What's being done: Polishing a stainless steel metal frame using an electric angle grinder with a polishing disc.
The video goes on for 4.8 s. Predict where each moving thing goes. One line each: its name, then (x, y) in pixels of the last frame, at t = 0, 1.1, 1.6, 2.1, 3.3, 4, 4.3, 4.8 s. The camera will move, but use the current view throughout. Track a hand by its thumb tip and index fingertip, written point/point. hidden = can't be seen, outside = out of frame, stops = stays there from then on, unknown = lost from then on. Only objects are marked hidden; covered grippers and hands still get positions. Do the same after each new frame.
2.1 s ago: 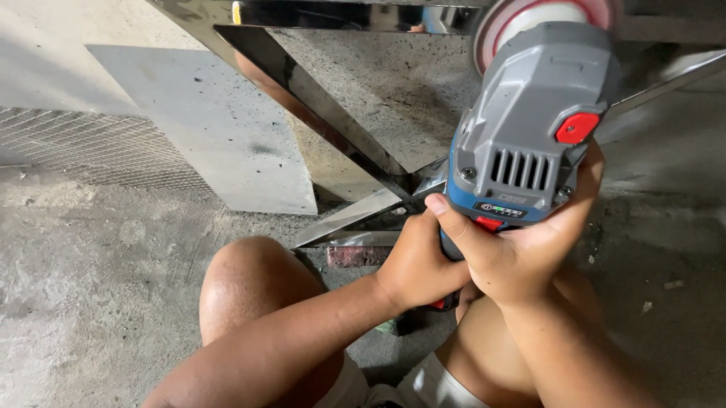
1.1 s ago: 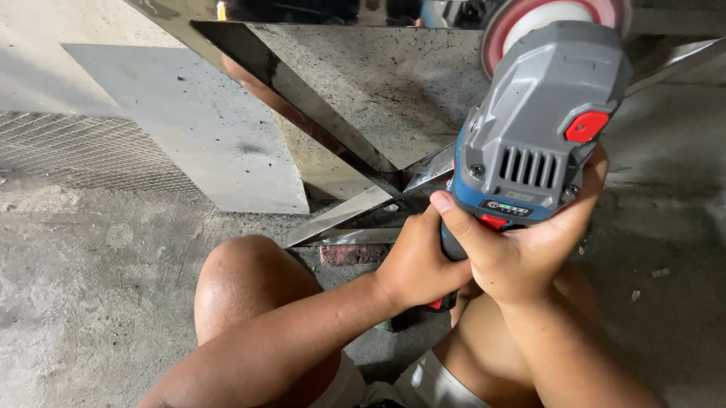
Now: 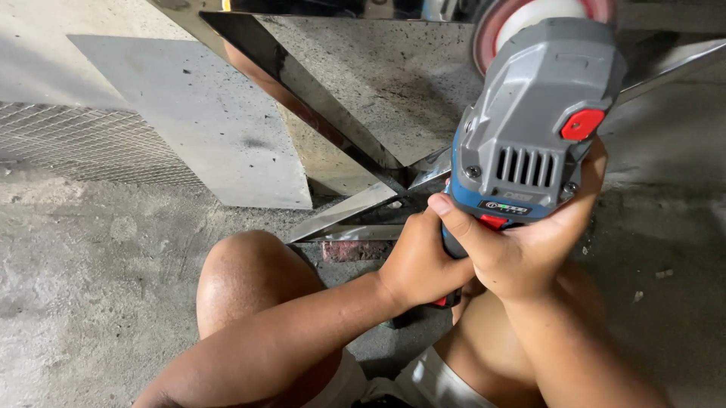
grey and blue angle grinder with polishing disc: (528, 145) (614, 161) (608, 151) (602, 136) (579, 137) (609, 138) (598, 138) (561, 141)
left hand: (479, 247)/(476, 222) (492, 265)/(474, 200) (508, 263)/(492, 194) (507, 261)/(494, 198) (499, 254)/(485, 195) (513, 251)/(495, 204) (507, 251)/(495, 197) (494, 246)/(474, 199)
right hand: (447, 199)/(572, 126) (512, 208)/(642, 154) (508, 195)/(681, 139) (509, 172)/outside (485, 180)/(683, 108) (516, 176)/(717, 127) (507, 179)/(700, 127) (474, 192)/(645, 116)

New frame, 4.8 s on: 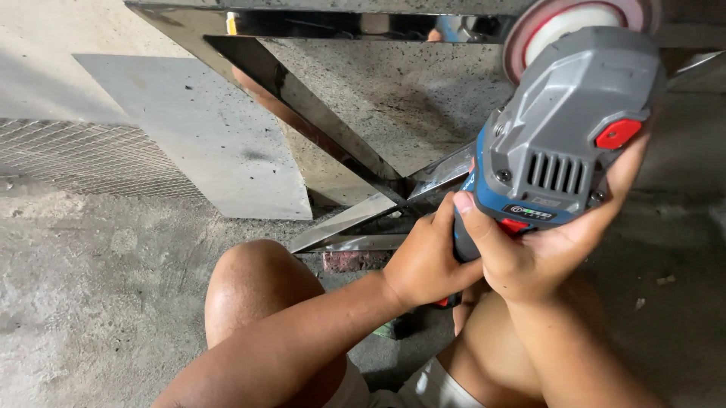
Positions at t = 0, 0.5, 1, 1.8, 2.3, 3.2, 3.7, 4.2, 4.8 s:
grey and blue angle grinder with polishing disc: (554, 152) (595, 151) (586, 154) (579, 153) (523, 153) (534, 153) (498, 150) (524, 154) (498, 150)
left hand: (492, 255)/(472, 209) (508, 259)/(498, 210) (509, 261)/(497, 203) (506, 266)/(494, 192) (470, 261)/(459, 204) (473, 262)/(465, 202) (462, 255)/(450, 201) (472, 263)/(466, 202) (462, 256)/(452, 200)
right hand: (471, 202)/(633, 128) (507, 193)/(689, 143) (500, 198)/(671, 145) (492, 191)/(669, 147) (442, 200)/(607, 133) (452, 197)/(617, 131) (419, 205)/(573, 117) (439, 201)/(604, 130) (418, 204)/(571, 114)

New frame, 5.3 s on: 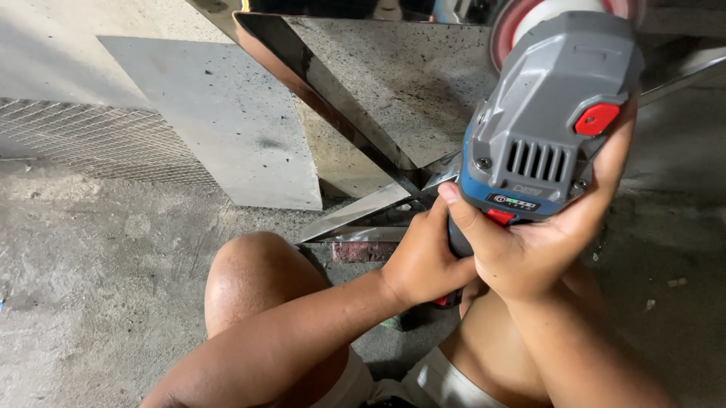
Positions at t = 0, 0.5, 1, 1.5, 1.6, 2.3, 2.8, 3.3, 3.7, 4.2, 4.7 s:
grey and blue angle grinder with polishing disc: (539, 139) (534, 140) (529, 142) (567, 156) (563, 153) (530, 147) (515, 145) (547, 148) (538, 146) (518, 142) (544, 145)
left hand: (484, 251)/(476, 195) (484, 251)/(477, 192) (481, 252)/(471, 198) (499, 264)/(488, 195) (498, 259)/(490, 198) (481, 253)/(478, 200) (476, 248)/(470, 197) (490, 257)/(483, 200) (486, 255)/(478, 199) (480, 249)/(466, 198) (488, 256)/(478, 203)
right hand: (452, 189)/(623, 102) (448, 189)/(623, 103) (447, 194)/(609, 107) (487, 192)/(670, 132) (483, 191)/(669, 129) (452, 190)/(626, 115) (436, 191)/(600, 111) (463, 195)/(641, 121) (455, 189)/(629, 119) (436, 191)/(604, 103) (460, 188)/(636, 119)

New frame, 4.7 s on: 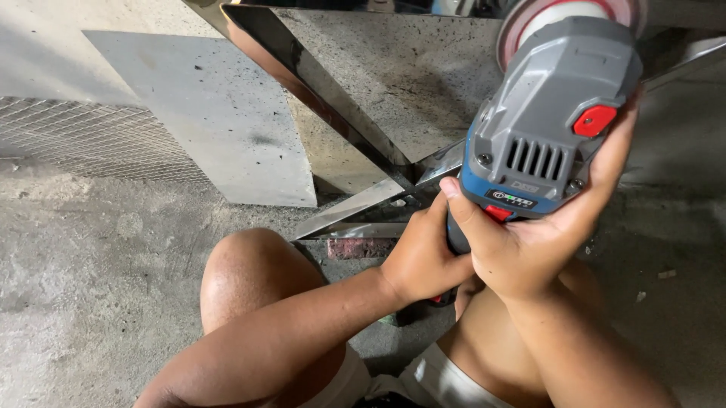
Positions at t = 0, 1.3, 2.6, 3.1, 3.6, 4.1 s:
grey and blue angle grinder with polishing disc: (537, 137) (533, 137) (537, 138) (526, 139) (585, 145) (555, 137)
left hand: (482, 249)/(472, 197) (479, 249)/(472, 192) (482, 251)/(477, 191) (481, 249)/(472, 194) (511, 253)/(499, 190) (493, 251)/(478, 200)
right hand: (453, 181)/(627, 110) (448, 182)/(623, 105) (452, 183)/(629, 110) (445, 186)/(616, 96) (501, 184)/(693, 128) (470, 180)/(653, 113)

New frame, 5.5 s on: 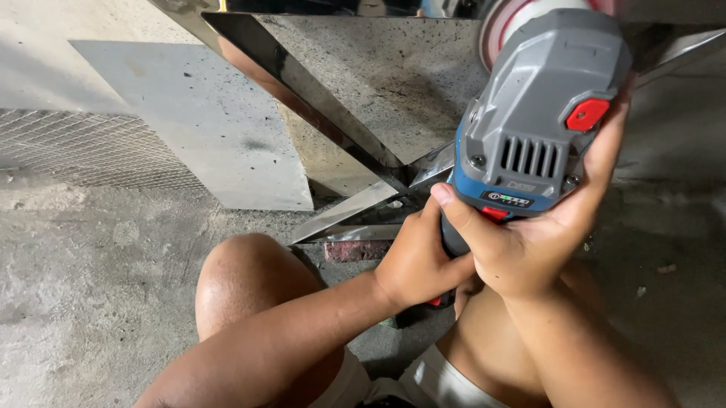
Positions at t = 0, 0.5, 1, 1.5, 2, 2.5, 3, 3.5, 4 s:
grey and blue angle grinder with polishing disc: (530, 136) (554, 138) (528, 136) (530, 137) (553, 136) (543, 135) (522, 133) (532, 147) (579, 145)
left hand: (482, 249)/(468, 198) (489, 252)/(477, 199) (483, 250)/(470, 193) (482, 250)/(466, 193) (493, 253)/(477, 199) (485, 250)/(470, 195) (472, 244)/(459, 189) (478, 254)/(464, 204) (507, 264)/(487, 177)
right hand: (443, 187)/(620, 98) (465, 184)/(653, 106) (443, 188)/(623, 95) (442, 190)/(621, 99) (465, 178)/(663, 103) (453, 184)/(643, 99) (436, 183)/(616, 93) (443, 194)/(632, 114) (540, 211)/(512, 166)

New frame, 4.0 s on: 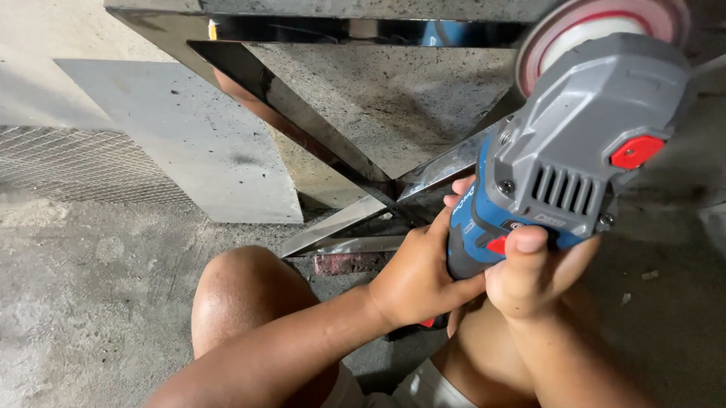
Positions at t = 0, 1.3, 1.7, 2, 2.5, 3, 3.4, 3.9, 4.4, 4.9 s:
grey and blue angle grinder with polishing disc: (556, 165) (508, 146) (553, 147) (545, 148) (487, 150) (530, 151) (505, 150) (508, 151) (496, 152) (506, 153)
left hand: (493, 279)/(471, 194) (473, 266)/(447, 190) (491, 265)/(472, 194) (486, 263)/(470, 194) (459, 256)/(434, 193) (478, 267)/(459, 198) (472, 261)/(449, 201) (472, 261)/(446, 186) (471, 260)/(448, 197) (475, 263)/(450, 197)
right hand: (519, 232)/(493, 185) (468, 204)/(476, 153) (523, 197)/(522, 150) (518, 194)/(528, 147) (455, 206)/(445, 161) (506, 203)/(488, 166) (477, 206)/(496, 137) (481, 206)/(476, 152) (475, 209)/(509, 133) (483, 207)/(503, 134)

